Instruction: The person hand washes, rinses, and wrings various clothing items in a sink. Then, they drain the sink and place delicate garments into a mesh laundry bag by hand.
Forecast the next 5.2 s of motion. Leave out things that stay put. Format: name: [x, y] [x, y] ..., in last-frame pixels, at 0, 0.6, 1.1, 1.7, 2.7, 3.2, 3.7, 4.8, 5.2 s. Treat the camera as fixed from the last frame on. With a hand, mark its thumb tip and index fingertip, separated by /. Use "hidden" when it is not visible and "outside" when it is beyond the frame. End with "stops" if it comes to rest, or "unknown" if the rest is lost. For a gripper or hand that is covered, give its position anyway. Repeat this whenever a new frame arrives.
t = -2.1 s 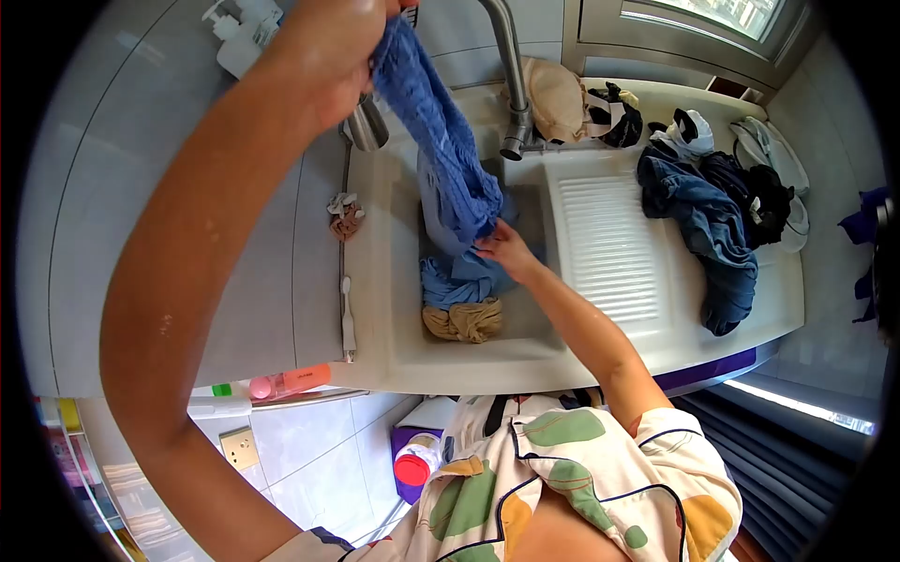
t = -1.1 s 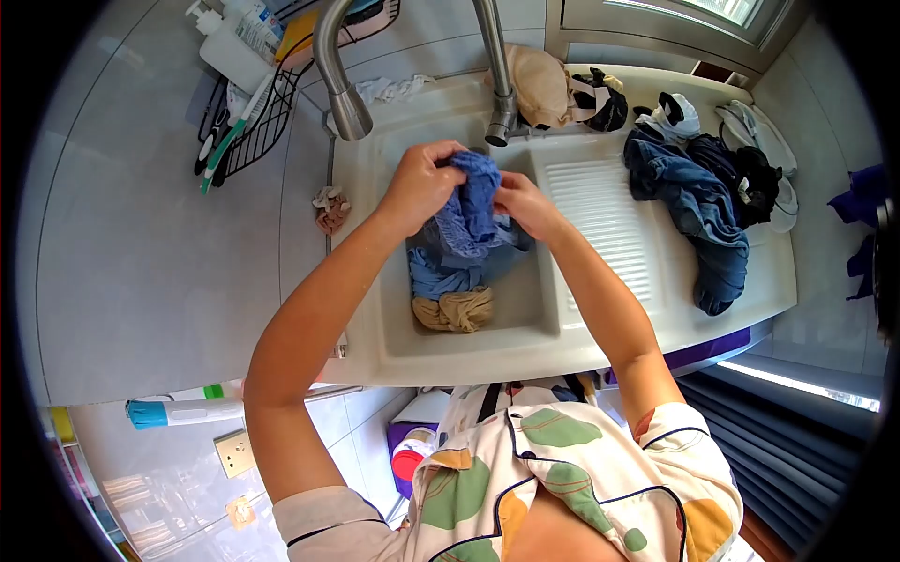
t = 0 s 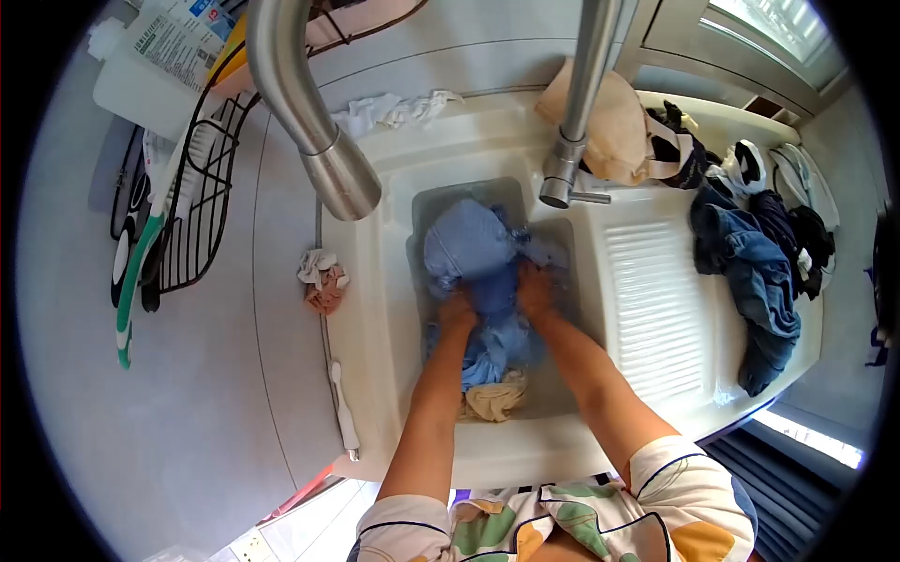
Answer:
periwinkle blue shorts: [475, 256] [523, 310] [442, 274] [476, 320] [502, 310] [535, 497] [561, 366] [498, 333] [587, 373]
left hand: [467, 303]/[465, 278] [510, 193]/[536, 175] unknown
right hand: [522, 281]/[521, 262] [546, 320]/[557, 186] [516, 220]/[495, 225] [523, 277]/[512, 241] [538, 278]/[518, 252] [627, 478]/[538, 414] [525, 285]/[516, 269] [491, 303]/[490, 294] [586, 307]/[573, 305]

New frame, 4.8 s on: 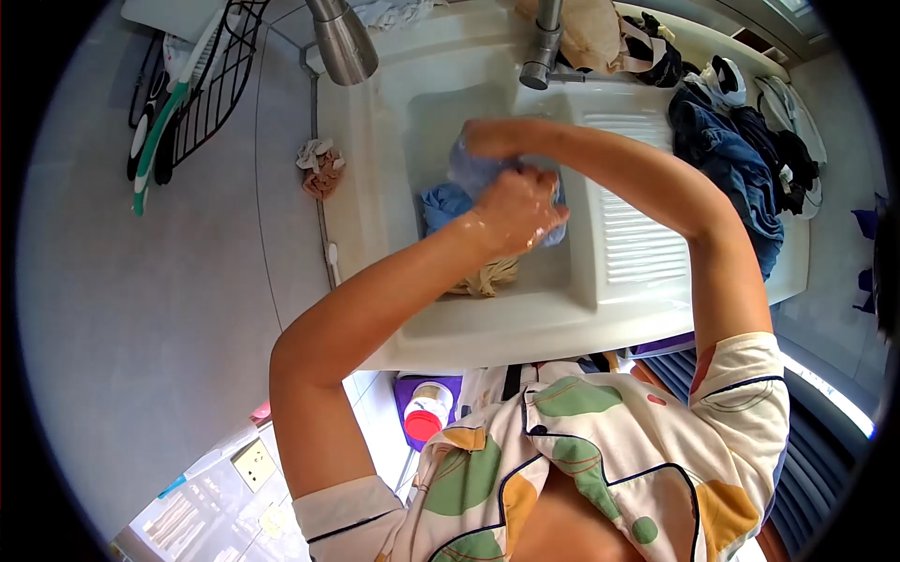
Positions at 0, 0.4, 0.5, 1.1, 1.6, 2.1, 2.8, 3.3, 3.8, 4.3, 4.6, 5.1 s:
periwinkle blue shorts: [481, 169] [565, 215] [607, 165] [772, 115] stops
light blue garment: [444, 207] [444, 207] [444, 207] [500, 214] [400, 45] [479, 159] [539, 118] [480, 168] [521, 203] [515, 218] [512, 184] [554, 242]
left hand: [540, 225]/[547, 218] [535, 248]/[541, 222] [527, 190]/[517, 163] [499, 205]/[486, 195] [114, 93]/[119, 36] [461, 218]/[465, 185] [595, 53]/[558, 54] [398, 185]/[396, 188] [482, 203]/[509, 185] [465, 206]/[517, 195] [493, 166]/[483, 156] [556, 255]/[563, 247]
right hand: [477, 170]/[476, 164] [568, 181]/[557, 181] [661, 147]/[636, 144] [720, 110]/[725, 93] [531, 3]/outside [515, 179]/[516, 158] [534, 184]/[545, 100] [539, 156]/[504, 126] [569, 160]/[533, 157] [563, 178]/[540, 168] [538, 144]/[501, 150] [497, 220]/[497, 222]

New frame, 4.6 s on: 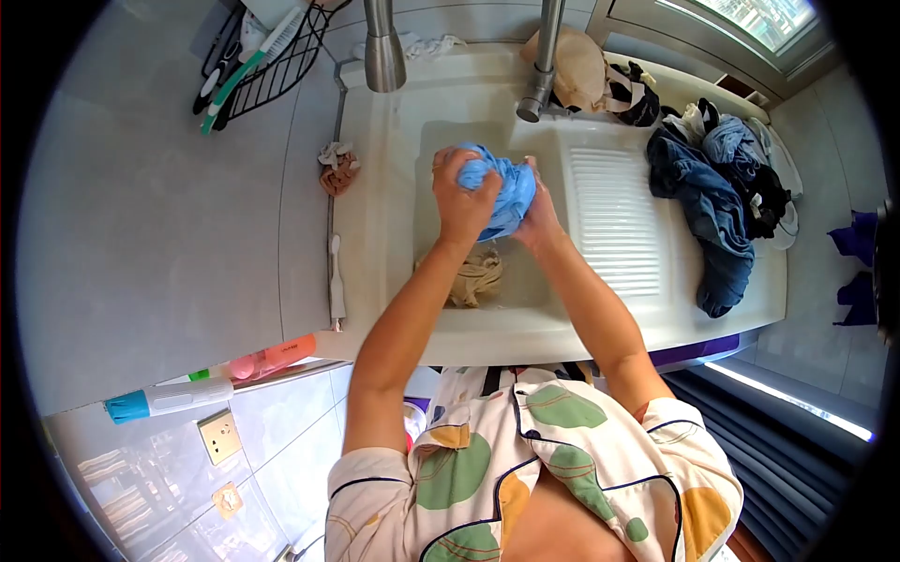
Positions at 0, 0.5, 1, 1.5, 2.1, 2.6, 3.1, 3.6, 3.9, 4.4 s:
light blue garment: [501, 190] [533, 250] [697, 123] [690, 97] stops
beige garment: [475, 278] [475, 278] [461, 274] [487, 182] [468, 155] [482, 174] [460, 151] [471, 91] [478, 182] [489, 202]
left hand: [486, 170]/[479, 160] [534, 252]/[540, 245] [470, 291]/[465, 266] [465, 176]/[468, 153] [406, 192]/[401, 175] [470, 271]/[473, 253] [420, 122]/[420, 104] [367, 205]/[379, 183] [435, 240]/[453, 222] [450, 267]/[453, 259]
right hand: [525, 160]/[494, 162] [486, 226]/[486, 230] [732, 114]/[719, 111] [556, 179]/[545, 159] [527, 125]/[513, 114] [505, 254]/[500, 249] [502, 180]/[505, 167] outside [517, 150]/[506, 144] [515, 280]/[508, 256]

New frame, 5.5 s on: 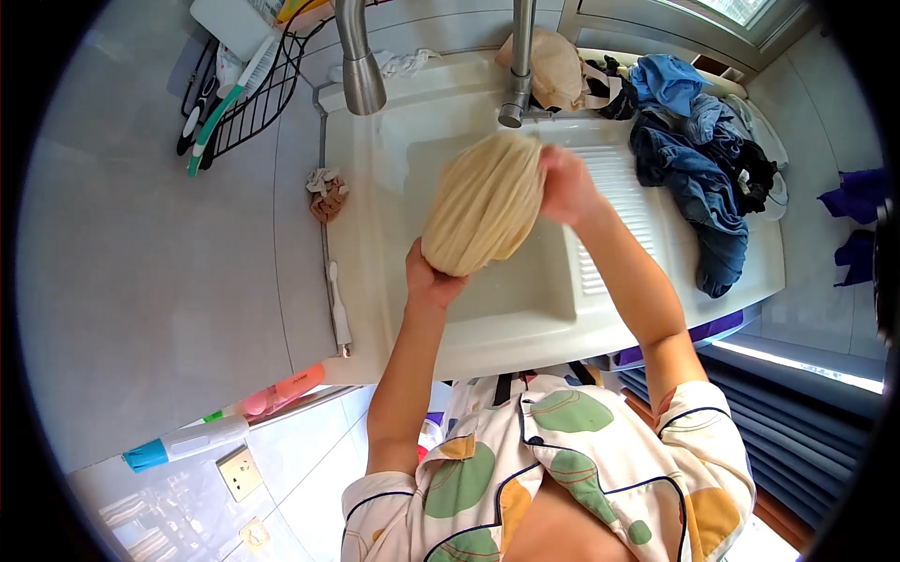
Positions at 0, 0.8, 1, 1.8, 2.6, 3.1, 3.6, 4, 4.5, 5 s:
beige garment: [484, 202] [465, 212] [455, 201] [586, 132] [650, 86] stops
dark denim-blue trousers: [699, 198] [699, 198] [699, 198] [699, 198] [644, 239] [601, 277] [525, 289] [526, 284] [495, 286] [495, 286]
navy garment with white piping: [726, 155] [726, 155] [726, 155] [726, 155] [726, 155] [708, 174] [607, 146] [467, 183] [454, 181] [457, 203]
left hand: [430, 226]/[453, 213] [423, 203]/[449, 186] [443, 185]/[432, 163] [489, 243]/[486, 224] [580, 231]/[565, 194] [531, 300]/[530, 275] [443, 319]/[449, 303] [447, 270]/[450, 246] [443, 225]/[439, 208] [451, 242]/[441, 243]
right hand: [531, 164]/[495, 157] [516, 172]/[494, 169] [503, 158]/[469, 170] [627, 103]/[626, 99] [629, 245]/[632, 209] [711, 188]/[714, 171] [616, 153]/[615, 115] [485, 207]/[475, 175] [468, 226]/[469, 192] [511, 226]/[497, 200]

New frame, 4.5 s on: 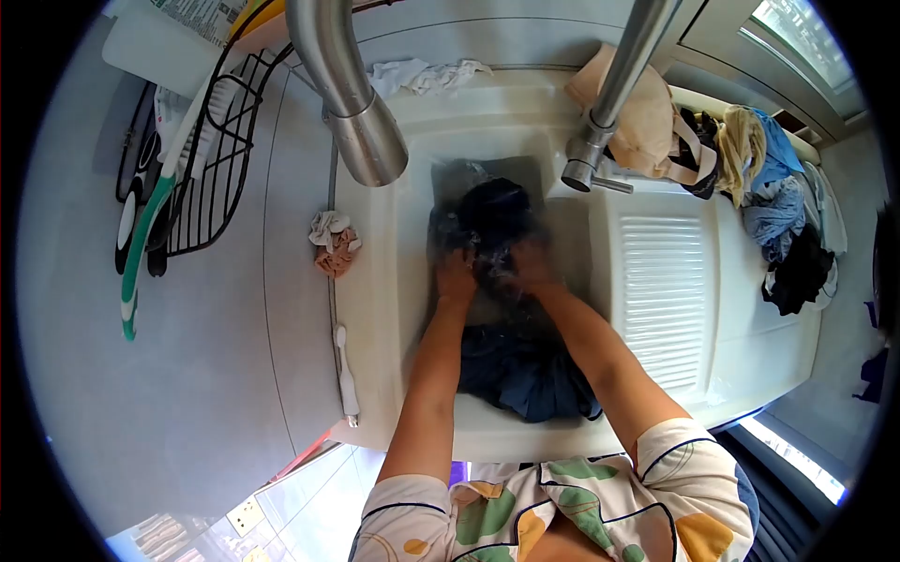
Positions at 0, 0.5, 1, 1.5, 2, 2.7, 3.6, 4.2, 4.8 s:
navy garment with white piping: [492, 228] [496, 269] [570, 517] [528, 377] [499, 243] [501, 250] [497, 407] [591, 308] [516, 277]
left hand: [474, 273]/[471, 251] [481, 311]/[470, 306] unknown
right hand: [503, 280]/[508, 238] [551, 283]/[539, 252] [525, 254]/[523, 203] [578, 209]/[573, 156] [521, 291]/[514, 263] [531, 282]/[523, 259] [624, 217]/[605, 225] [702, 142]/[648, 101] [521, 314]/[536, 275]

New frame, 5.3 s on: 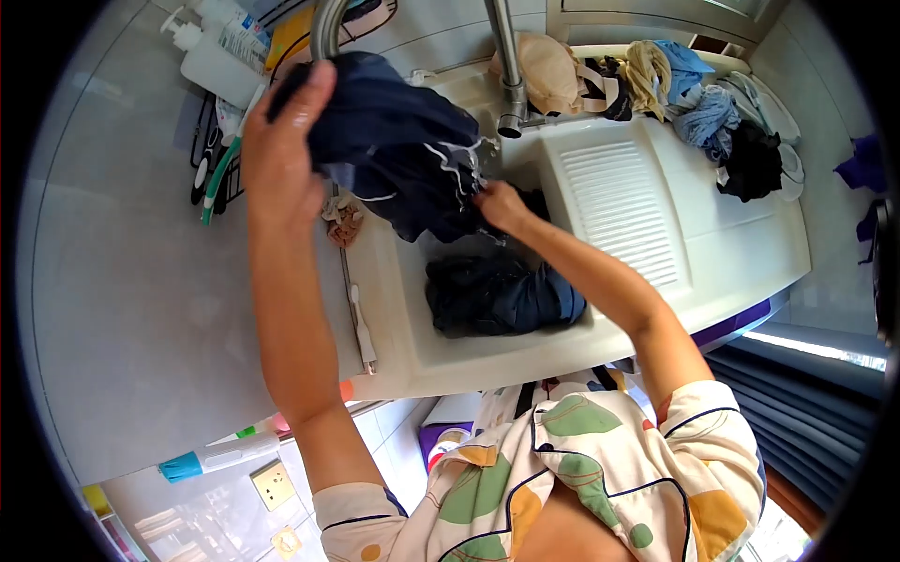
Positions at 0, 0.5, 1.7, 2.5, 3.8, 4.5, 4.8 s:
navy garment with white piping: [401, 148] [489, 151] [483, 213] [476, 191] [468, 190] [511, 190] [532, 246]
left hand: [325, 70]/[336, 68] [458, 171]/[447, 165] [478, 241]/[473, 243] [357, 185]/[365, 189] [436, 119]/[435, 107] [500, 277]/[500, 278] [521, 244]/[524, 247]
right hand: [474, 197]/[477, 192] [476, 58]/[475, 63] [517, 239]/[515, 222] [547, 142]/[555, 121] [485, 180]/[456, 200] [494, 196]/[481, 178] [508, 231]/[504, 206]

